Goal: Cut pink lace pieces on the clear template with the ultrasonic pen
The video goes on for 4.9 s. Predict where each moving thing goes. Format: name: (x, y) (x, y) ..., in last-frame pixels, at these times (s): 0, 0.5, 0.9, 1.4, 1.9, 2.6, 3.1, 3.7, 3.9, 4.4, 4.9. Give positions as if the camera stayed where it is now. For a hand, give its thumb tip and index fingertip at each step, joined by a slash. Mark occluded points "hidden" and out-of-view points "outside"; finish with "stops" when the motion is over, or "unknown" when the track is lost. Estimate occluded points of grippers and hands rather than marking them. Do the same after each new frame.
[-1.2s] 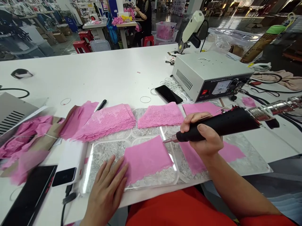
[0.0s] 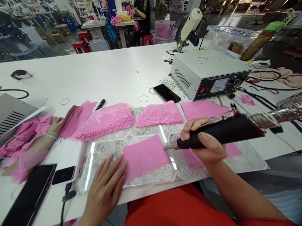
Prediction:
black ultrasonic pen: (226, 131) (244, 134) (262, 126) (257, 124) (273, 123) (279, 125) (286, 136) outside (285, 127) (277, 125) outside
right hand: (200, 134)/(195, 131) (218, 136)/(210, 131) (231, 123)/(227, 120) (226, 123)/(222, 119) (237, 124)/(231, 120) (247, 130)/(239, 127) (255, 141)/(243, 135) (265, 124)/(259, 121) (252, 124)/(247, 120) (244, 122)/(239, 121) (267, 122)/(262, 119)

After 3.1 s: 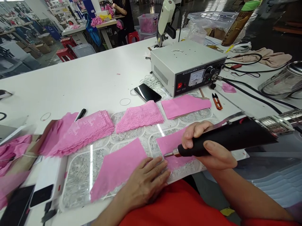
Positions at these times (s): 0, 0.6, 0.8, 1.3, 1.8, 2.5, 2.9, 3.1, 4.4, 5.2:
black ultrasonic pen: (231, 136) (254, 122) (239, 124) (231, 122) (258, 119) (282, 118) (275, 117) (278, 115) outside outside
left hand: (167, 181)/(170, 173) (159, 165)/(165, 155) (159, 160)/(165, 150) (159, 160)/(165, 150) (157, 160)/(164, 149) (156, 159)/(164, 148) (156, 158)/(164, 147) stops
right hand: (207, 143)/(198, 137) (223, 122)/(218, 119) (212, 122)/(208, 119) (203, 122)/(201, 120) (229, 117)/(225, 114) (250, 113)/(246, 110) (241, 113)/(239, 111) (247, 112)/(244, 109) (281, 124)/(276, 119) outside

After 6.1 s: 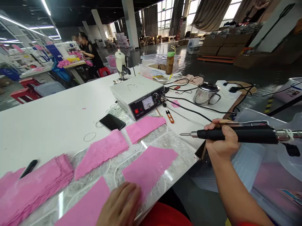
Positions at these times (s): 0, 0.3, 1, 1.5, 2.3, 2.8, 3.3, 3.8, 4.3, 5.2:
black ultrasonic pen: (241, 134) (218, 141) (185, 150) stops
layered pink lace panel: (87, 204) (87, 204) (87, 204) (81, 223) outside outside hidden hidden hidden hidden
layered pink lace panel: (149, 166) (144, 165) (102, 209) (97, 220) outside (50, 201) (30, 198) (22, 200) stops
sheer pink lace piece: hidden hidden hidden hidden hidden hidden hidden (108, 150) (103, 153) (93, 211)
left hand: (134, 202)/(141, 191) (177, 171)/(173, 166) outside outside outside outside outside (90, 169)/(90, 162) (63, 182)/(69, 182) (85, 186)/(86, 181)

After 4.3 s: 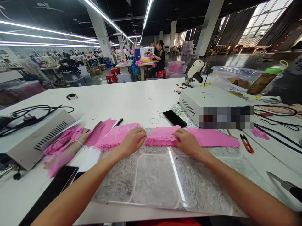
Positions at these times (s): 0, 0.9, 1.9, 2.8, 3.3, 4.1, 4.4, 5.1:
sheer pink lace piece: (161, 135) (149, 166) stops
sheer pink lace piece: hidden (163, 137) (178, 125) (242, 168) stops
plain pink fabric piece: hidden hidden hidden hidden (213, 134) (218, 134) (215, 135) (226, 165)
left hand: (145, 137)/(146, 140) (150, 149)/(150, 146) (182, 134)/(177, 136) (191, 143)/(192, 145) (198, 140)/(196, 135) (201, 138)/(199, 134) (201, 134)/(198, 131) (198, 166)/(199, 172)
right hand: (177, 140)/(170, 137) (158, 143)/(157, 147) (176, 119)/(176, 120) (229, 146)/(224, 144) (211, 139)/(207, 138) (207, 140)/(203, 138) (214, 137)/(210, 136) (246, 175)/(240, 174)

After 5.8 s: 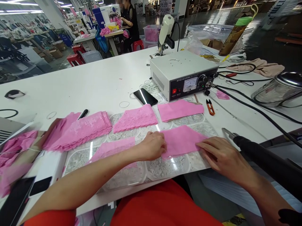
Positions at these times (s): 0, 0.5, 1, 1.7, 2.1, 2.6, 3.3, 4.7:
plain pink fabric piece: hidden hidden hidden (179, 137) (178, 135) (120, 144) (122, 156) (116, 157)
left hand: (161, 149)/(162, 155) (162, 149)/(164, 154) (162, 149)/(161, 154) (165, 145)/(164, 150) (161, 143)/(162, 146) (122, 134)/(130, 144) (106, 157)/(112, 150) (96, 157)/(103, 148)
right hand: (202, 148)/(195, 147) (168, 157)/(165, 159) (164, 155)/(163, 159) (169, 148)/(168, 145) (200, 134)/(195, 133) (126, 143)/(123, 146) (146, 150)/(147, 151) (133, 144)/(130, 145)

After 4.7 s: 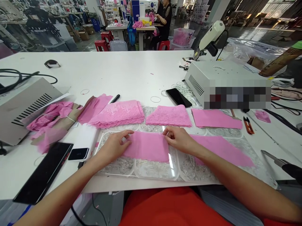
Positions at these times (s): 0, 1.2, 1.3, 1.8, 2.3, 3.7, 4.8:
black ultrasonic pen: (294, 173) (294, 173) (294, 173) (294, 173) (294, 173) (294, 173) outside
plain pink fabric piece: (221, 150) (217, 146) (221, 147) (225, 147) (225, 147) (230, 148) (223, 150)
plain pink fabric piece: (146, 146) (139, 138) (139, 138) (139, 138) (139, 138) (139, 138) hidden
left hand: (130, 140)/(134, 133) (188, 150)/(192, 147) (197, 152)/(199, 146) (202, 153)/(204, 144) (200, 154)/(198, 157) (216, 154)/(230, 149) (235, 157)/(252, 154)
right hand: (167, 138)/(164, 138) (244, 152)/(237, 149) (247, 153)/(240, 150) (250, 154)/(247, 150) (249, 155)/(247, 150) (268, 165)/(255, 154) outside

